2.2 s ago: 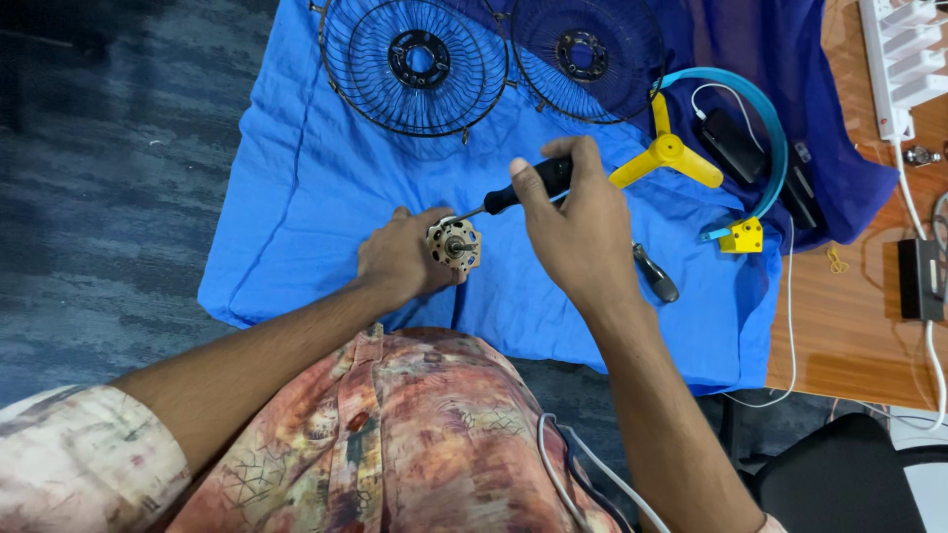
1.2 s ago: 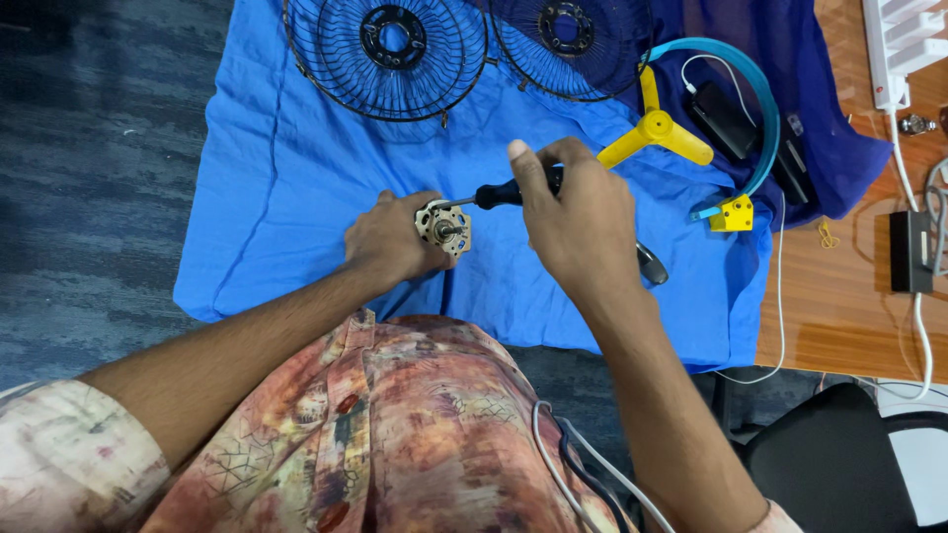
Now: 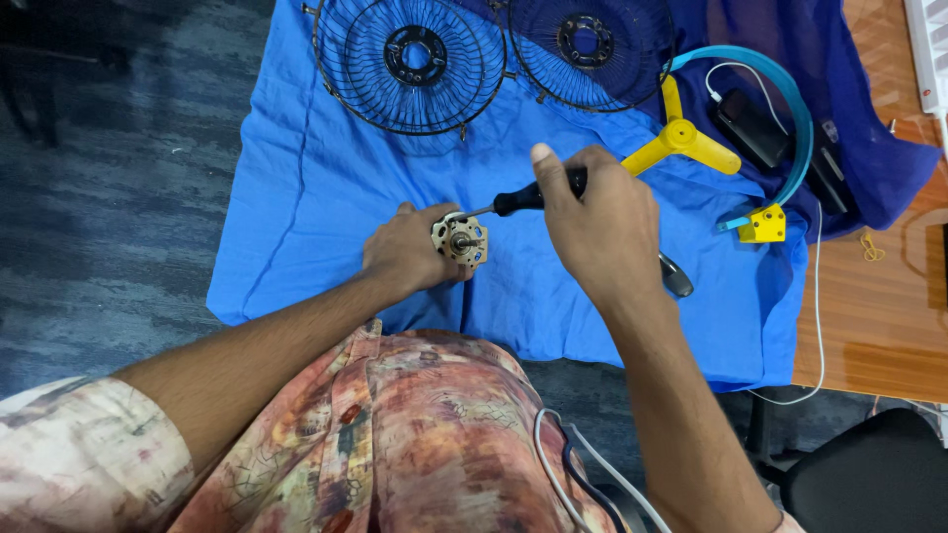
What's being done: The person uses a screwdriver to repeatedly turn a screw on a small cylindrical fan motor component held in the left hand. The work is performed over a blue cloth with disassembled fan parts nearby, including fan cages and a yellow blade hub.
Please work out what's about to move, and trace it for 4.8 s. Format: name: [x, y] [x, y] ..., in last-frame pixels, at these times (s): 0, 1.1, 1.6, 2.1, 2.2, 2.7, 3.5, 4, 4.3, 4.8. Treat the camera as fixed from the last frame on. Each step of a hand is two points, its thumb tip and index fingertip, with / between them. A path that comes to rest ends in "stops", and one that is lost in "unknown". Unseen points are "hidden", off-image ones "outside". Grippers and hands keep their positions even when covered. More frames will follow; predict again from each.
cylindrical metal fan motor: [461, 241] [391, 199] [378, 204] [380, 205] [380, 203] [387, 210] [418, 204] stops
screwdriver with thick black handle: [518, 198] [454, 152] [427, 167] [428, 172] [428, 169] [422, 157] [456, 150] [461, 155] [460, 158] [464, 151]
left hand: [469, 280]/[460, 217] [391, 219]/[382, 164] [375, 227]/[363, 173] [379, 225]/[373, 172] [380, 223]/[373, 172] [383, 227]/[382, 177] [411, 219]/[412, 168] [415, 223]/[407, 169] stops
right hand: [542, 163]/[567, 187] [463, 141]/[494, 112] [435, 168]/[455, 140] [439, 157]/[466, 154] [436, 152]/[478, 110] [441, 145]/[459, 97] [477, 144]/[494, 91] [485, 127]/[511, 125] [483, 125]/[509, 131] [473, 124]/[505, 84]

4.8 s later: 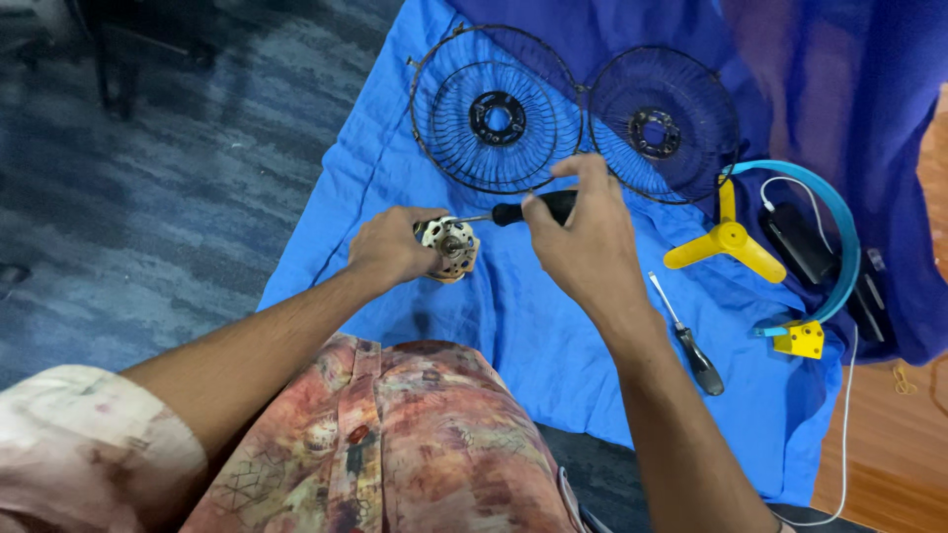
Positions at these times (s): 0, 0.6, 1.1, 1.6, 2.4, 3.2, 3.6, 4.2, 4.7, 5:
screwdriver with thick black handle: [514, 212] [510, 214] [503, 208] [504, 215] [493, 209] [492, 213] [493, 221] [497, 200] [496, 213] [492, 207]
right hand: [527, 190]/[559, 161] [537, 182]/[557, 187] [512, 187]/[533, 168] [521, 186]/[547, 195] [494, 179]/[526, 148] [494, 194]/[514, 207] [510, 190]/[526, 208] [519, 178]/[531, 168] [521, 181]/[538, 199] [516, 179]/[526, 192]

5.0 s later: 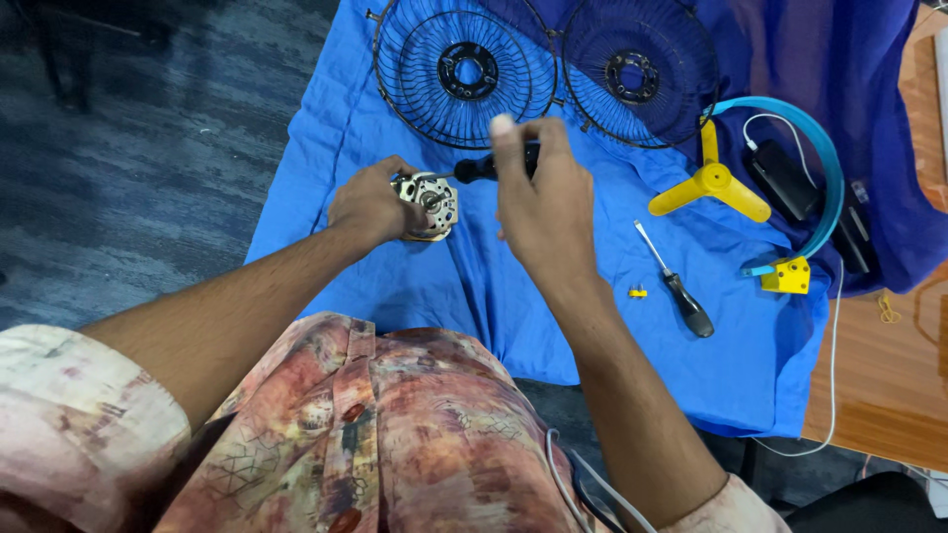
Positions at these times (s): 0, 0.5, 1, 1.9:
right hand: [501, 137]/[512, 152] [487, 147]/[509, 111] [493, 139]/[515, 151] [499, 149]/[517, 113]

